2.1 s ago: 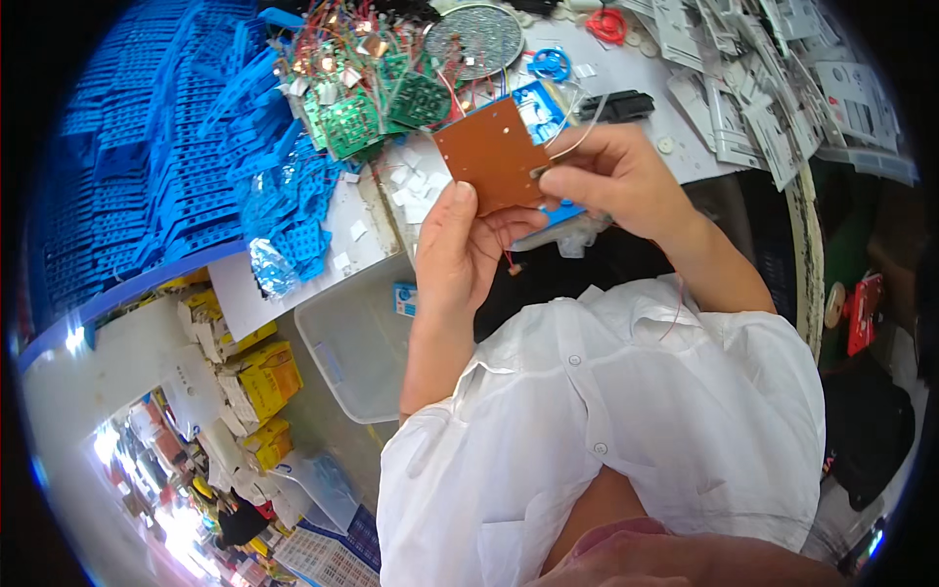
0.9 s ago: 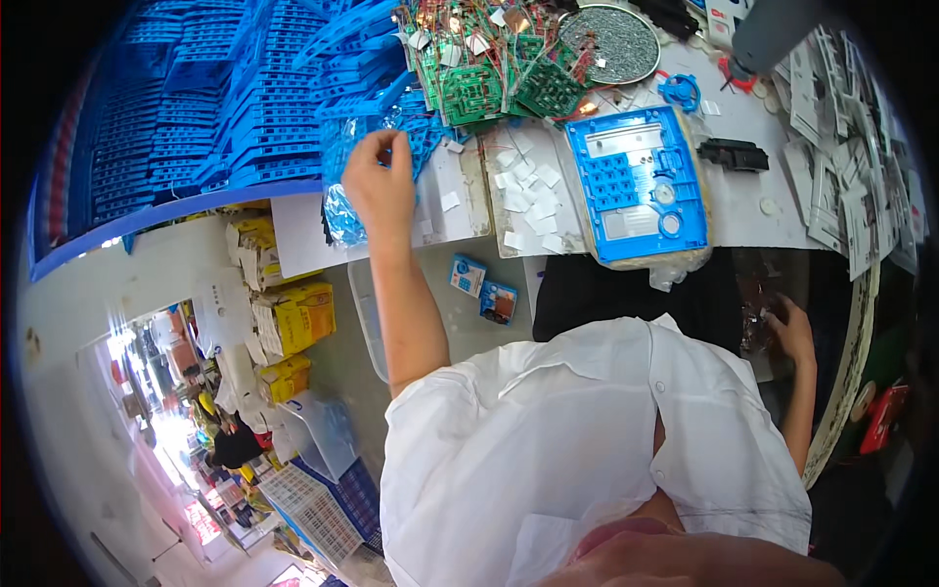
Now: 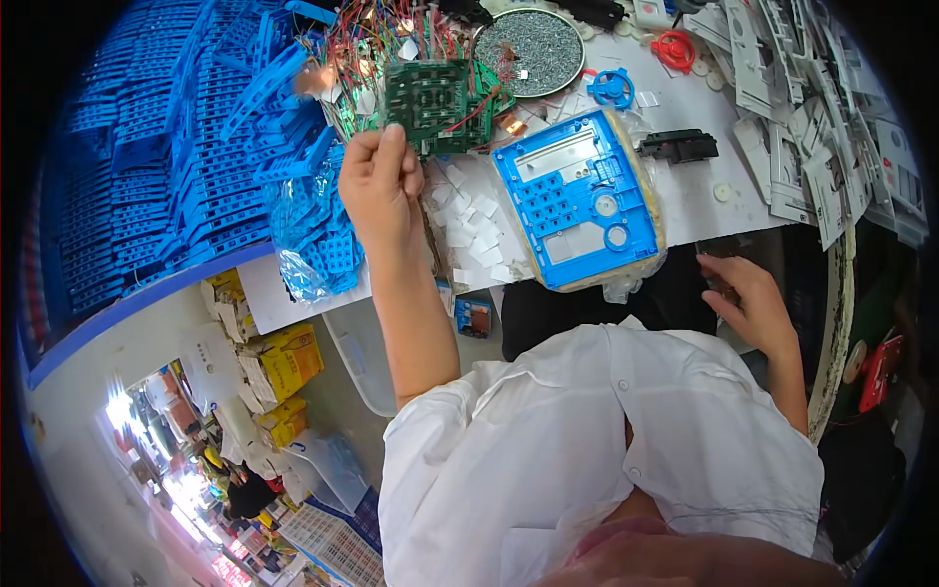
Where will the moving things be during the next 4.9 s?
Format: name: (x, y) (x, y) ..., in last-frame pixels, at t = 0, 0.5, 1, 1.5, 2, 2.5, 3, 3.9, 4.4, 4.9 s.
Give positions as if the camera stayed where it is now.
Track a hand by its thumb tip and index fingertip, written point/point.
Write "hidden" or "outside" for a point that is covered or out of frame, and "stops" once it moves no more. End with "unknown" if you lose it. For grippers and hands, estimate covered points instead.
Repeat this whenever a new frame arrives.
green and brown circuit board with wires: (436, 106) (312, 118) (485, 95) (483, 164) (480, 188) (479, 189) (496, 223) (524, 238) (591, 268) (610, 281)
left hand: (391, 127)/(394, 144) (321, 159)/(320, 170) (485, 192)/(479, 165) (461, 198)/(477, 170) (466, 207)/(478, 160) (460, 204)/(473, 159) (482, 242)/(487, 193) (502, 248)/(517, 209) (573, 276)/(584, 247) (594, 285)/(604, 265)
right hand: (713, 297)/(704, 259) (592, 257)/(573, 233) (521, 115)/(478, 105) (569, 177)/(537, 161) (544, 207)/(540, 228) (544, 236)/(532, 218) (576, 205)/(534, 153) (613, 286)/(629, 312) (668, 327)/(653, 265) (662, 282)/(645, 250)

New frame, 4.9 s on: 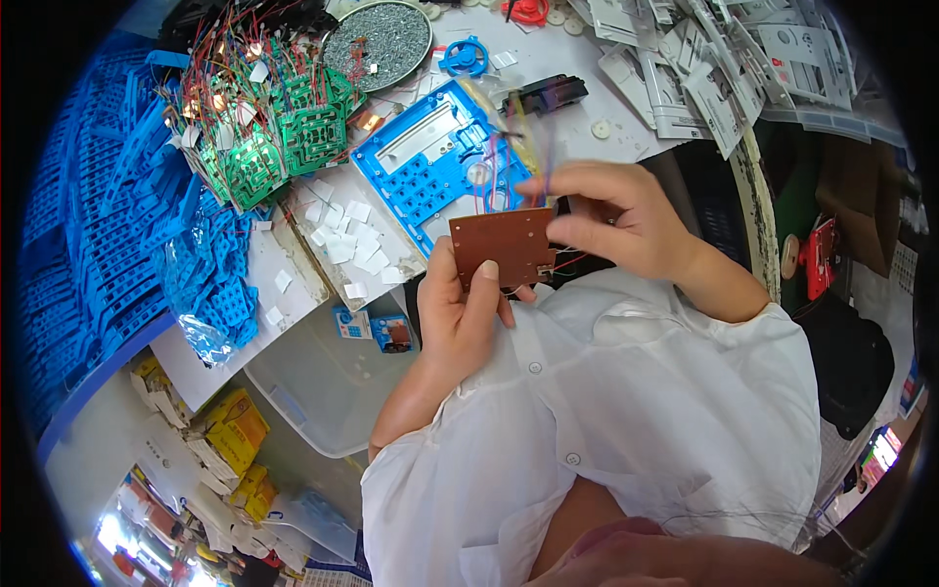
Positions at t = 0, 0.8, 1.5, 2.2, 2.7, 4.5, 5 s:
green and brown circuit board with wires: (502, 248) (461, 213) (417, 187) (413, 186) (408, 179) hidden (408, 188)
gray electric screwdriver: hidden hidden hidden hidden hidden (631, 31) (675, 18)
left hand: (486, 257)/(492, 235) (479, 304)/(480, 249) (474, 326)/(453, 261) (451, 261)/(426, 210) (437, 252)/(427, 194) (474, 176)/(468, 170) (409, 52)/(397, 46)
right hand: (558, 233)/(531, 207) (474, 204)/(466, 180) (429, 172)/(422, 152) (481, 223)/(441, 183) (467, 238)/(437, 176) (535, 78)/(478, 29) (611, 39)/(540, 0)

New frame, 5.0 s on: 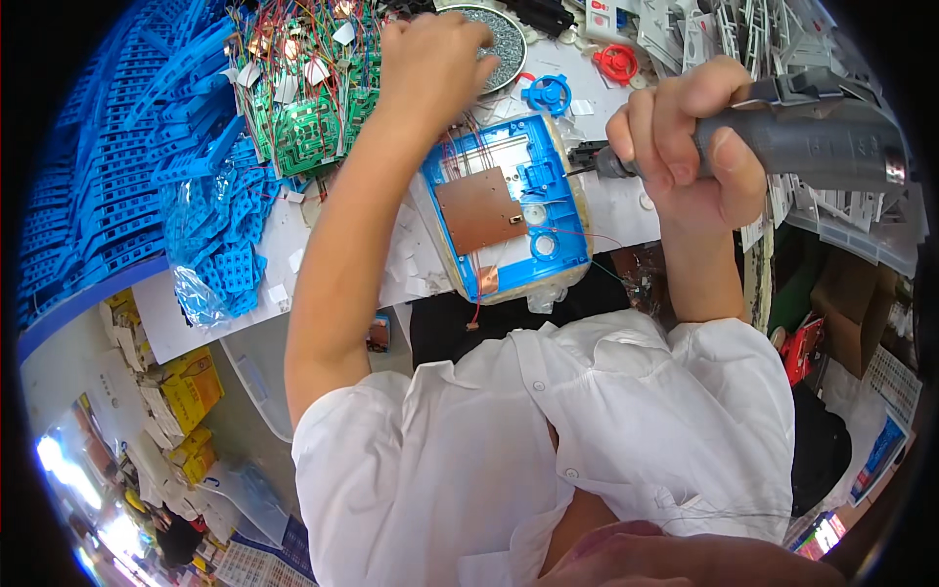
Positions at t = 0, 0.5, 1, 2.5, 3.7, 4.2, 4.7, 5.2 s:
gray electric screwdriver: (770, 147) (730, 169) (648, 202) (618, 234) (619, 142) (588, 190) (554, 115) (547, 77)
left hand: (500, 70)/(489, 59) (486, 25)/(473, 30) (487, 26)/(467, 42) (475, 241)/(473, 235) (484, 231)/(478, 231) (485, 229)/(483, 230) (490, 260)/(469, 243) (485, 271)/(467, 243)
right hand: (735, 165)/(696, 106) (667, 209)/(621, 146) (552, 246)/(530, 189) (467, 287)/(490, 245) (502, 180)/(520, 162) (575, 258)/(499, 200) (445, 191)/(446, 151) (439, 156)/(436, 112)

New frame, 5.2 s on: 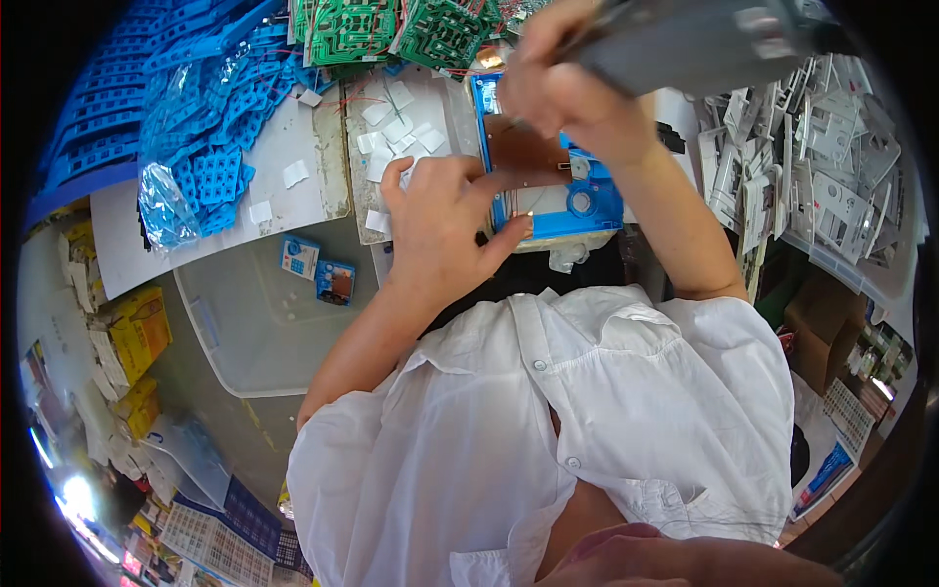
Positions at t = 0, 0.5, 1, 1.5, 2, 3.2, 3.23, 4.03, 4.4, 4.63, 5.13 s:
gray electric screwdriver: (682, 41) (722, 78) hidden hidden hidden hidden hidden hidden hidden hidden hidden
left hand: (512, 217)/(501, 183) (493, 275)/(480, 276) (403, 198)/(395, 195) (481, 249)/(479, 245) (513, 227)/(504, 207) (506, 219)/(506, 209) (505, 219)/(506, 209) (507, 221)/(506, 209) (505, 221)/(505, 210) (506, 219)/(507, 209) (515, 220)/(517, 209)
right hand: (544, 70)/(545, 29) (696, 92)/(758, 54) (537, 247)/(535, 233) (526, 228)/(523, 214) (542, 198)/(547, 189) stops

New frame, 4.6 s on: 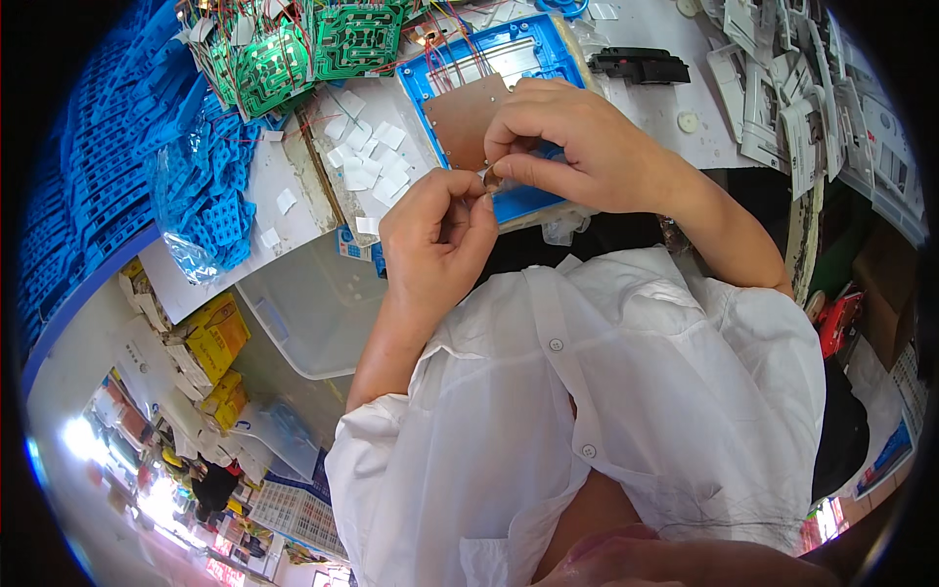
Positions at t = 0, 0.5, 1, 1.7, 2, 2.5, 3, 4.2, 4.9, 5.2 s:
right hand: (504, 168)/(508, 160) (506, 170)/(506, 160) (528, 193)/(522, 174) (530, 188)/(520, 171) (531, 187)/(522, 171) (532, 187)/(520, 172) (527, 190)/(521, 177) (528, 188)/(519, 173) (525, 192)/(519, 174) (518, 192)/(520, 176)

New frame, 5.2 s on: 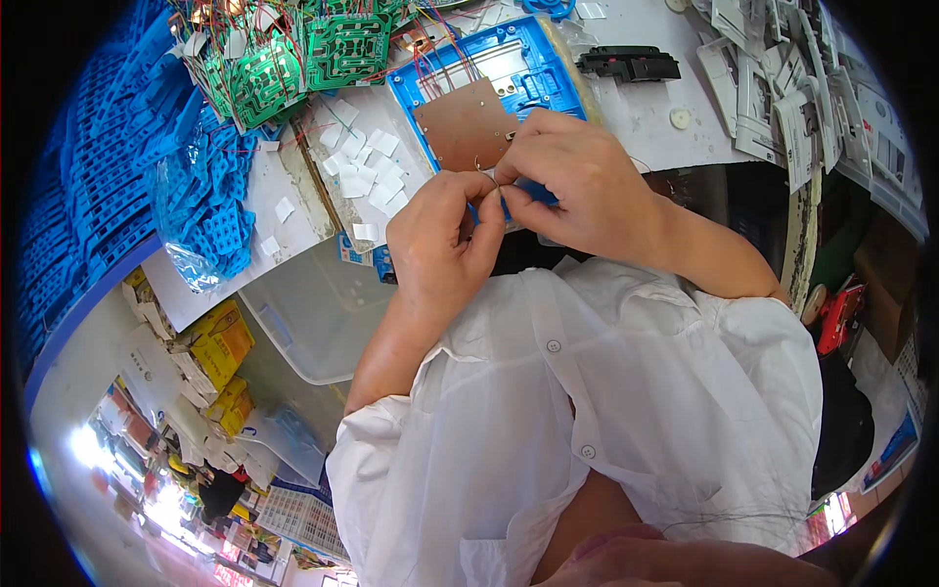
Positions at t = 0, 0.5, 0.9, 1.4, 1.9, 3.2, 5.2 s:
left hand: (487, 192)/(485, 190) (493, 194)/(486, 190) (498, 192)/(493, 188) (499, 194)/(496, 186) (488, 161)/(486, 164) (487, 190)/(476, 156) (468, 198)/(459, 171)
right hand: (510, 195)/(511, 179) (514, 186)/(510, 175) (512, 189)/(511, 174) (516, 192)/(516, 175) (520, 188)/(514, 183) (531, 193)/(538, 179) (527, 219)/(511, 196)

